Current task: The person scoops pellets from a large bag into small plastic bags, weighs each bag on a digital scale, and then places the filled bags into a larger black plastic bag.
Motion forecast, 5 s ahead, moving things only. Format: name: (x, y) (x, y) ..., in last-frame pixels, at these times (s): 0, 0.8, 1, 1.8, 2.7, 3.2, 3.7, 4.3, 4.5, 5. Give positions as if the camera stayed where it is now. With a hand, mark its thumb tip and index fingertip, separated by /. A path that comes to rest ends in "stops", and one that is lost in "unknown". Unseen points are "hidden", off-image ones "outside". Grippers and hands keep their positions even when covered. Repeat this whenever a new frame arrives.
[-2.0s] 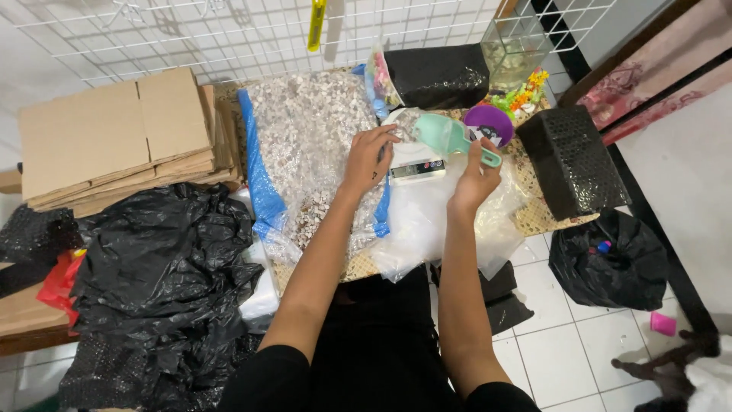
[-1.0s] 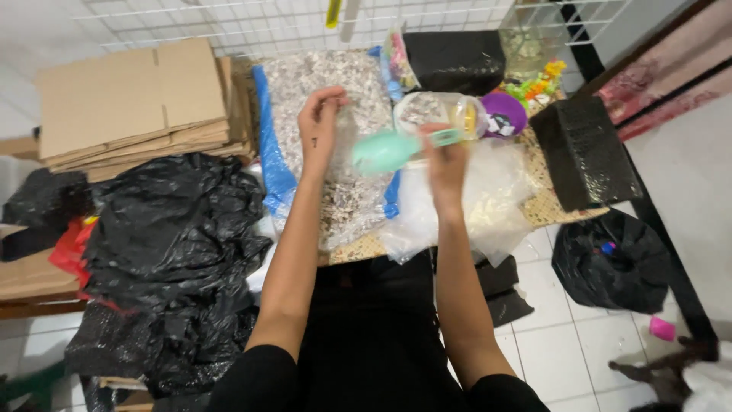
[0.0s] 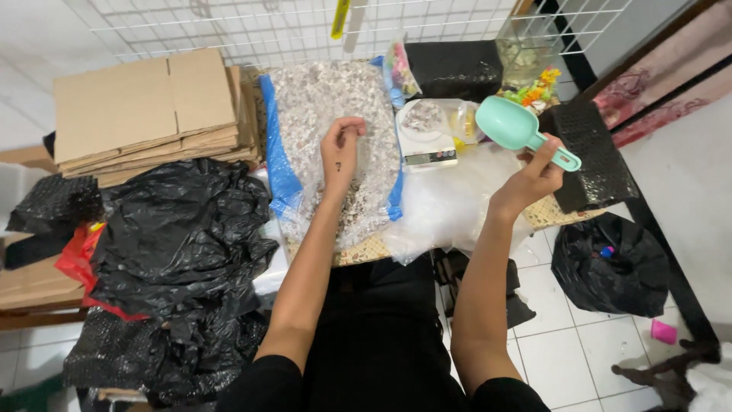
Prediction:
mint green plastic scoop: (518, 128) (464, 117) (461, 123) (454, 123) (525, 122) (523, 124) (513, 122) (474, 128) (449, 135) (404, 157)
small clear plastic bag of pellets: (435, 118) (443, 107) (448, 112) (428, 114) (436, 113) stops
left hand: (352, 128)/(363, 121) (441, 119)/(440, 112) (450, 119)/(456, 111) (409, 142)/(420, 129) (379, 133)/(397, 112) (365, 132)/(381, 111) (361, 132)/(376, 113) (343, 131)/(358, 112) (331, 131)/(344, 113) (316, 131)/(327, 114)
right hand: (556, 141)/(543, 135) (468, 121)/(475, 114) (458, 123)/(474, 113) (476, 127)/(476, 128) (557, 130)/(556, 127) (552, 129)/(555, 127) (541, 130)/(540, 129) (512, 129)/(501, 126) (484, 129)/(473, 128) (429, 153)/(425, 152)

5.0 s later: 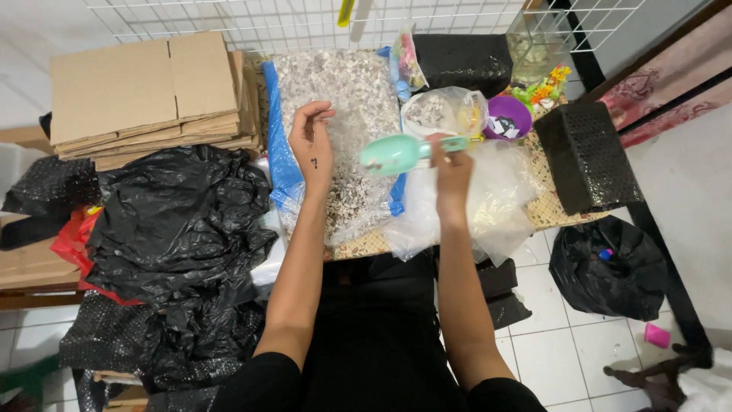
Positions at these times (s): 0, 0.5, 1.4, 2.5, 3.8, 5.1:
mint green plastic scoop: (406, 152) (468, 131) (467, 123) (459, 127) (433, 142) (333, 116)
small clear plastic bag of pellets: (440, 112) (440, 112) (465, 108) (431, 107) (438, 115) (438, 115)
left hand: (318, 123)/(330, 105) (321, 126)/(334, 110) (465, 110)/(471, 95) (411, 129)/(425, 123) (311, 126)/(320, 118) (337, 127)/(318, 112)
right hand: (432, 149)/(428, 148) (499, 140)/(494, 137) (467, 123)/(475, 123) (488, 127)/(476, 138) (453, 132)/(448, 132) (337, 145)/(342, 109)

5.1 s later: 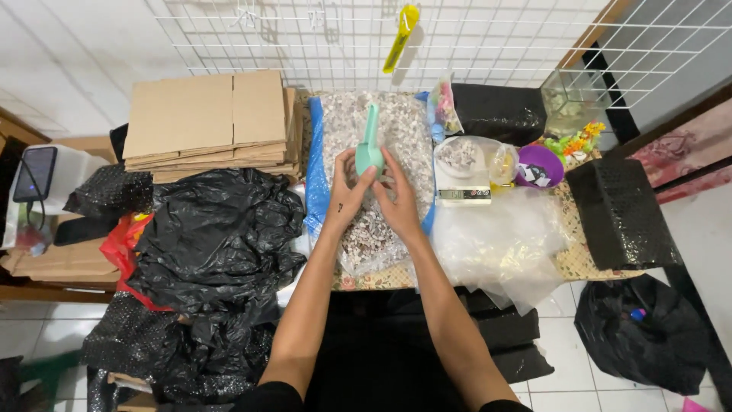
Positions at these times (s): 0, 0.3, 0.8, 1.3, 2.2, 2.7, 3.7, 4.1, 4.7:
mint green plastic scoop: (369, 150) (358, 147) (323, 136) (330, 105) (337, 80) (323, 59) stops
small clear plastic bag of pellets: (472, 158) (472, 158) (472, 158) (472, 158) (472, 158) (472, 158) (465, 143) (414, 177) (377, 149)
left hand: (376, 163)/(358, 147) (356, 160)/(346, 141) (335, 144)/(300, 139) (299, 106)/(302, 109) (313, 127)/(306, 112) (333, 153)/(338, 145) (382, 170)/(385, 162) (425, 209)/(404, 166) (367, 151)/(371, 155)
right hand: (374, 179)/(382, 146) (359, 183)/(380, 143) (324, 177)/(344, 127) (304, 128)/(344, 77) (310, 102)/(347, 50) (405, 138)/(417, 110) (475, 142)/(481, 137) (433, 170)/(434, 166) (381, 154)/(379, 157)

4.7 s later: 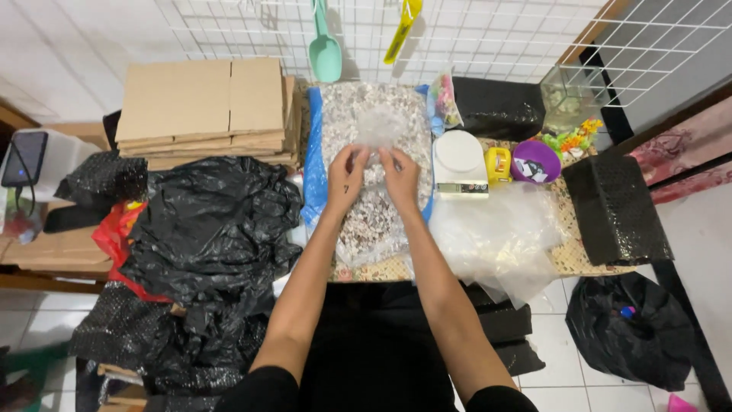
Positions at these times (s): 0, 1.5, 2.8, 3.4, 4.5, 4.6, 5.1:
left hand: (366, 145)/(370, 149) (363, 155)/(370, 165) (388, 167)/(375, 146) (351, 142)/(339, 116) (358, 142)/(363, 125) (351, 128)/(359, 114) (381, 160)/(379, 159)
right hand: (380, 148)/(378, 152) (389, 151)/(389, 156) (401, 156)/(406, 143) (388, 155)/(382, 158) (385, 152)/(378, 160) (386, 151)/(378, 160) (407, 147)/(397, 159)

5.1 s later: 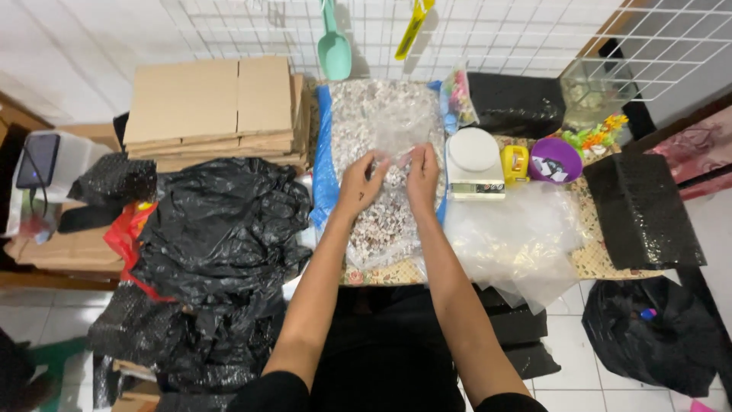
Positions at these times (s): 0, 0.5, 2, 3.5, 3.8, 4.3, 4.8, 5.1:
small clear plastic bag of pellets: (397, 150) (386, 144) (380, 141) (384, 151) (380, 154) (378, 155) (381, 153) (382, 160)
left hand: (393, 159)/(390, 157) (363, 154)/(374, 156) (370, 154)/(369, 158) (375, 157)/(372, 149) (367, 154)/(369, 150) (360, 150)/(366, 163) (376, 152)/(372, 139) (369, 164)/(388, 138)
right hand: (420, 145)/(409, 157) (404, 147)/(400, 149) (411, 147)/(399, 143) (390, 150)/(393, 153) (396, 151)/(396, 142) (392, 153)/(394, 138) (388, 153)/(392, 136) (395, 150)/(396, 134)

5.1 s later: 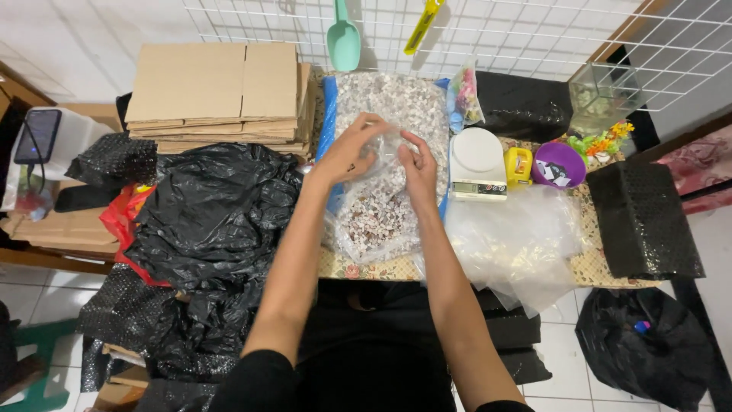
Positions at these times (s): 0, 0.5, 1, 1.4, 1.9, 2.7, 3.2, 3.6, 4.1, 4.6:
small clear plastic bag of pellets: (387, 154) (380, 145) (386, 149) (393, 145) (407, 144) (392, 140) (390, 147) (378, 145) (396, 144) (390, 152)
left hand: (374, 158)/(394, 133) (367, 97)/(372, 92) (368, 125)/(368, 123) (385, 141)/(371, 112) (397, 158)/(383, 125) (385, 147)/(381, 138) (383, 151)/(377, 141) (361, 145)/(359, 140) (393, 155)/(385, 144) (384, 144)/(374, 123)
right hand: (401, 145)/(402, 129) (397, 148)/(390, 152) (411, 142)/(399, 153) (417, 142)/(409, 155) (435, 143)/(426, 149) (404, 143)/(406, 140) (410, 145)/(410, 144) (392, 166)/(393, 138) (411, 145)/(413, 139) (404, 143)/(404, 139)

